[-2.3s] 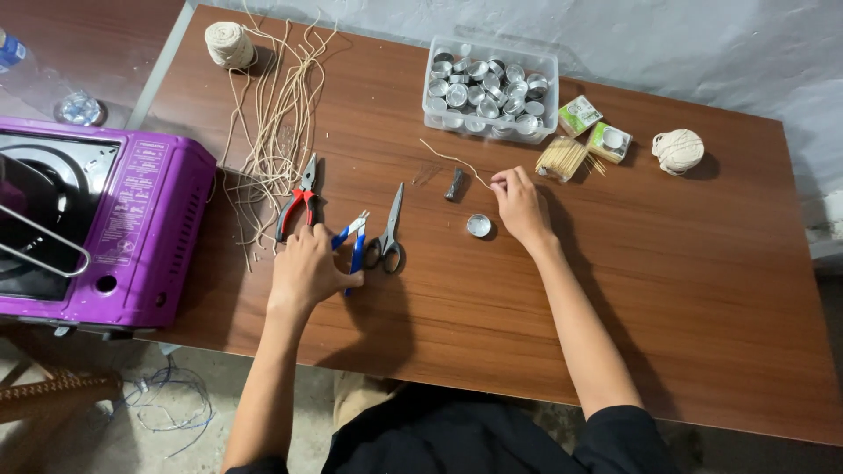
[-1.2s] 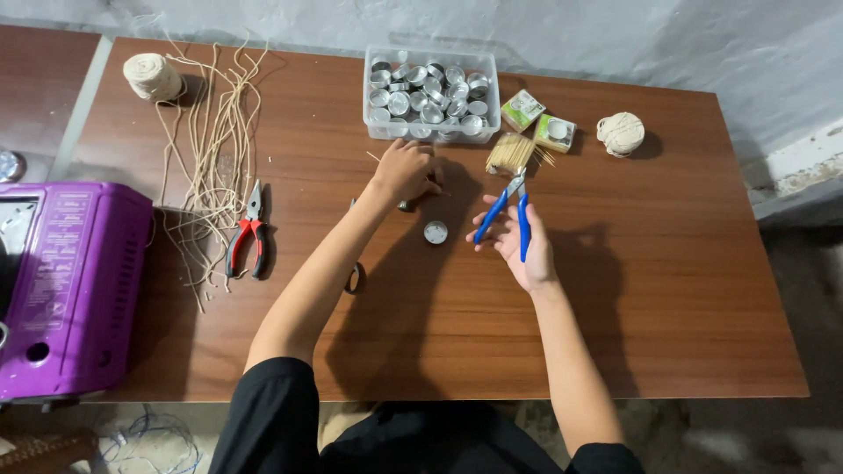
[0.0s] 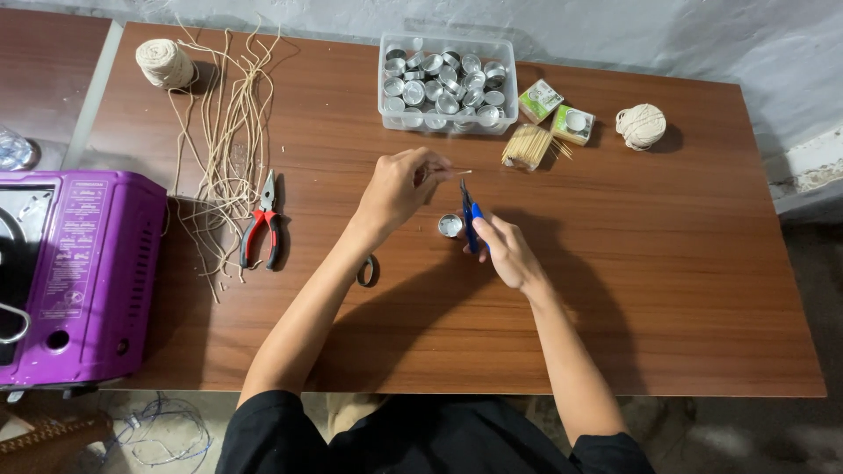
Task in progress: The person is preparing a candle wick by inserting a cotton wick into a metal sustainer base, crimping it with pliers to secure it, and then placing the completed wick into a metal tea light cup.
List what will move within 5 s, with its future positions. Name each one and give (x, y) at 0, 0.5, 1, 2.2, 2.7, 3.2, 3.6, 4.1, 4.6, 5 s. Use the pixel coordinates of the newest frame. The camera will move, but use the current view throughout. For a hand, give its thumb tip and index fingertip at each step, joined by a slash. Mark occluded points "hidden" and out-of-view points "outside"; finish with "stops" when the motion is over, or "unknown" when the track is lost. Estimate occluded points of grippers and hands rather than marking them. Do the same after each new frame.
blue-handled cutting pliers: (470, 213) (470, 211) (472, 206) (476, 214) (476, 214) (476, 214) (479, 212) (477, 218) (478, 215) (498, 208)
length of cotton wick: (454, 174) (457, 180) (457, 178) (461, 185) (460, 187) (461, 185) (466, 184) (466, 185) (462, 173) (406, 161)
left hand: (448, 175)/(446, 165) (457, 181)/(452, 162) (457, 182)/(454, 159) (462, 186)/(455, 163) (461, 187)/(455, 162) (460, 186)/(454, 162) (467, 185)/(457, 161) (467, 184)/(447, 158) (459, 173)/(445, 146) (401, 162)/(398, 157)
right hand: (472, 217)/(459, 226) (472, 214)/(465, 235) (473, 216)/(470, 237) (477, 218)/(476, 238) (475, 221)/(474, 242) (474, 219)/(473, 248) (484, 218)/(478, 237) (483, 218)/(468, 242) (480, 221)/(475, 233) (492, 217)/(514, 197)

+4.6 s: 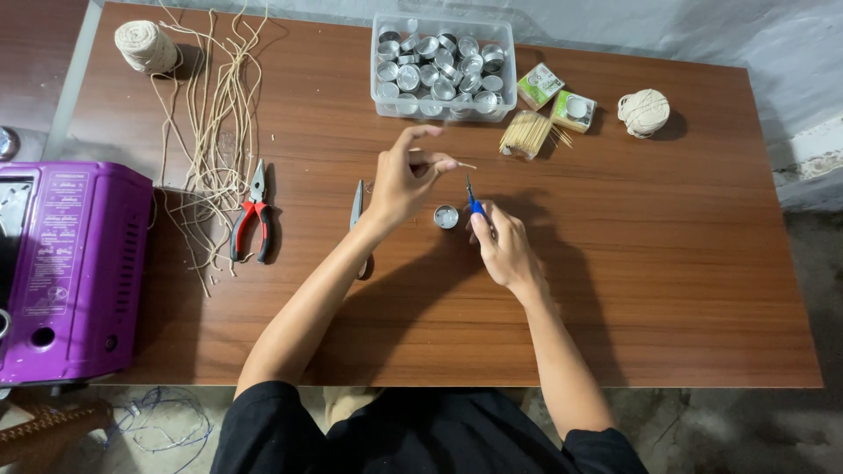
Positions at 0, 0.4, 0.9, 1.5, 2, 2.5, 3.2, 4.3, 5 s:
blue-handled cutting pliers: (474, 207) (496, 199) (486, 210) (375, 244) (257, 290) stops
black-handled scissors: (356, 221) (356, 221) (356, 221) (356, 221) (348, 242) (380, 268) (440, 271) (458, 233) (437, 217)
length of cotton wick: (458, 163) (400, 150) (379, 172) (361, 189) (361, 189) (361, 189) (370, 164) (356, 170) (407, 180)
left hand: (455, 163)/(440, 135) (396, 151)/(392, 146) (375, 174)/(374, 163) (388, 264)/(386, 249) (249, 302)/(253, 308) (246, 285)/(222, 286) (360, 171)/(363, 166) (353, 167)/(359, 159) (412, 179)/(416, 179)
right hand: (476, 214)/(471, 225) (489, 208)/(512, 188) (485, 218)/(468, 202) (388, 301)/(389, 251) (350, 290)/(340, 271) (389, 302)/(397, 299) (457, 305)/(448, 273) (460, 262)/(451, 234) (441, 235)/(423, 230)

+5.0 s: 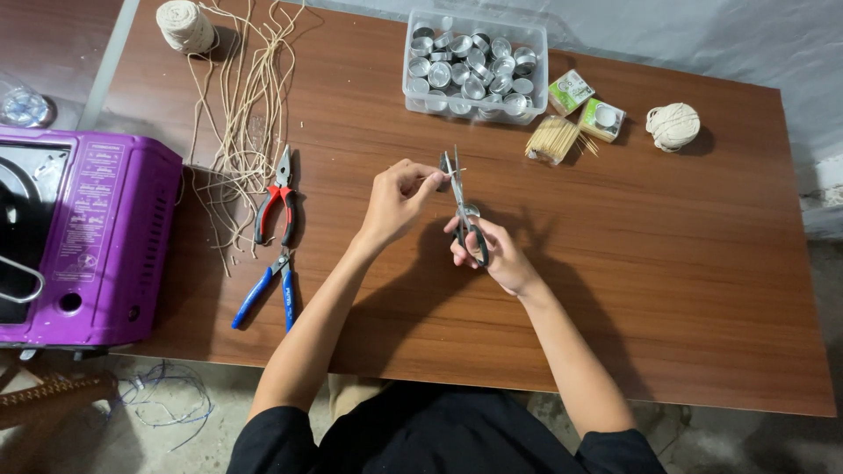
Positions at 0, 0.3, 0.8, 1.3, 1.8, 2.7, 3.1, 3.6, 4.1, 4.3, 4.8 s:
black-handled scissors: (464, 215) (461, 218) (468, 226) (488, 233) (516, 228) (532, 219) (490, 235) (386, 232) (375, 253) (361, 256) (361, 256)
length of cotton wick: (445, 174) (443, 178) (457, 192) (481, 201) (463, 193) (411, 233) (423, 266) stops
left hand: (441, 175)/(445, 175) (438, 179)/(444, 179) (450, 195)/(455, 190) (473, 203)/(477, 198) (450, 193)/(452, 188) (404, 255)/(391, 245) (466, 258)/(445, 218) (389, 240)/(366, 221) (380, 259)/(350, 242) (385, 246)/(350, 222) (426, 225)/(417, 213)
right hand: (467, 232)/(447, 226) (455, 241)/(446, 228) (456, 251)/(450, 238) (476, 262)/(472, 257) (492, 241)/(492, 242) (506, 236)/(514, 213) (465, 256)/(463, 222) (492, 230)/(491, 218) (502, 207)/(502, 195) (498, 204)/(499, 193) (497, 200)/(498, 199)

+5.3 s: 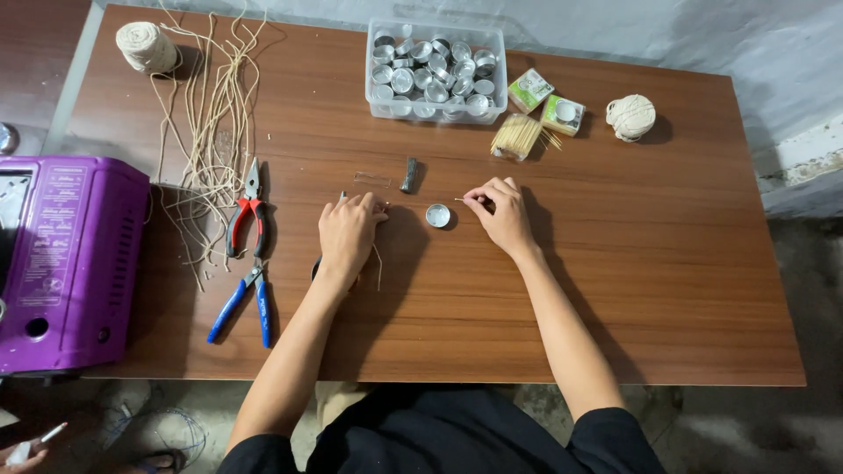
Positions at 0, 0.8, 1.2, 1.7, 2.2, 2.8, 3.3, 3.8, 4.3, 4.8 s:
length of cotton wick: (377, 253) (364, 242) (363, 241) (363, 241) (364, 242) (362, 240) (367, 237) (369, 235) (381, 235) (372, 238)
wooden toothpick: hidden hidden hidden hidden hidden (488, 176) (485, 194) stops
wooden toothpick: hidden hidden hidden hidden hidden (487, 156) (487, 156) (484, 164) (489, 201) (494, 199)
left hand: (386, 218)/(374, 209) (388, 218)/(370, 211) (386, 216)/(376, 208) (387, 215)/(377, 210) (386, 217)/(378, 209) (387, 216)/(377, 210) (386, 215)/(378, 209) (386, 215)/(377, 209) (385, 216)/(373, 210) (370, 207)/(360, 203)
right hand: (466, 202)/(467, 199) (497, 150)/(495, 149) (493, 148)/(496, 150) (490, 150)/(497, 151) (491, 153)/(495, 155) (484, 191)/(485, 189) (503, 169)/(496, 166) (483, 170)/(487, 172) (488, 214)/(491, 215) (498, 203)/(496, 198)

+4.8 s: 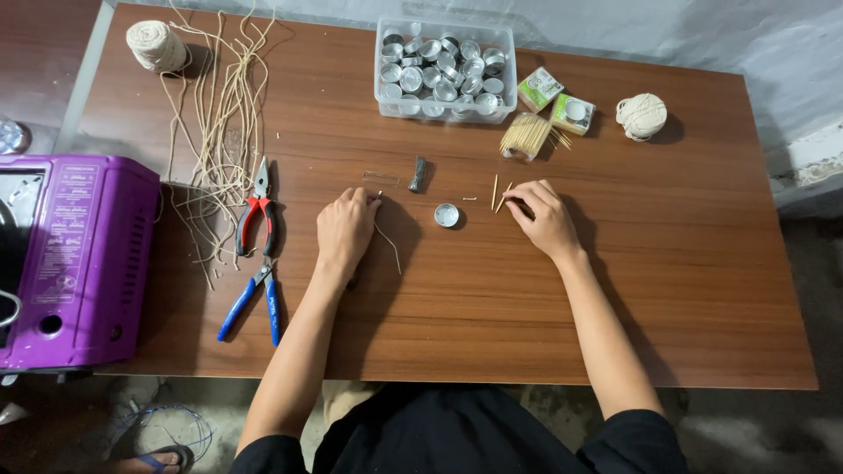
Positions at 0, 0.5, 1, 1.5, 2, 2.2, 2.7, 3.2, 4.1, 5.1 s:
length of cotton wick: (387, 237) (411, 195) (436, 151) (426, 153) (426, 155) (421, 157) (425, 152) (410, 143) stops
left hand: (379, 205)/(368, 201) (415, 131)/(408, 128) (427, 134)/(425, 123) (380, 159)/(378, 149) (383, 178)/(380, 160) (379, 186)/(371, 171) (399, 170)/(389, 165) (377, 140)/(375, 138) (422, 222)/(416, 212) (420, 220)/(416, 213)

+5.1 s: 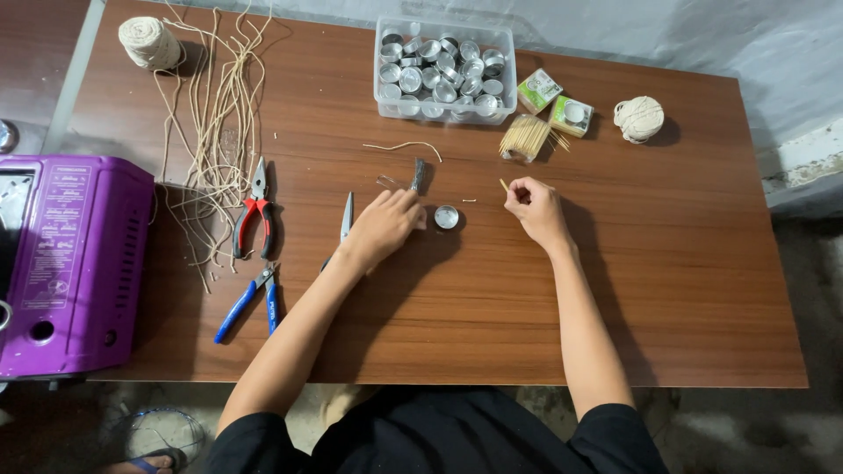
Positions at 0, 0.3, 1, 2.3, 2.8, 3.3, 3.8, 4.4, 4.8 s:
wooden toothpick: (506, 188) (474, 194) (448, 204) (446, 204) (446, 210) (440, 210) (444, 210) (446, 210) (439, 214)
wooden toothpick: (507, 191) (477, 196) (449, 205) (447, 206) (447, 211) (441, 211) (446, 212) (448, 211) (441, 215)
thin wire tie: hidden (423, 197) (444, 185) (436, 198) (441, 209) (456, 194) (443, 201) hidden hidden
left hand: (420, 221)/(416, 214) (426, 202)/(426, 188) (440, 202)/(444, 195) (435, 206)/(431, 182) (442, 212)/(434, 184) (439, 211)/(430, 190) (445, 216)/(440, 195) (446, 214)/(435, 193) (436, 216)/(415, 202)
right hand: (507, 194)/(510, 193) (479, 200)/(474, 201) (454, 210)/(452, 207) (458, 210)/(452, 208) (452, 213)/(447, 211) (444, 218)/(438, 207) (454, 214)/(443, 202) (455, 213)/(452, 203) (449, 215)/(439, 211)

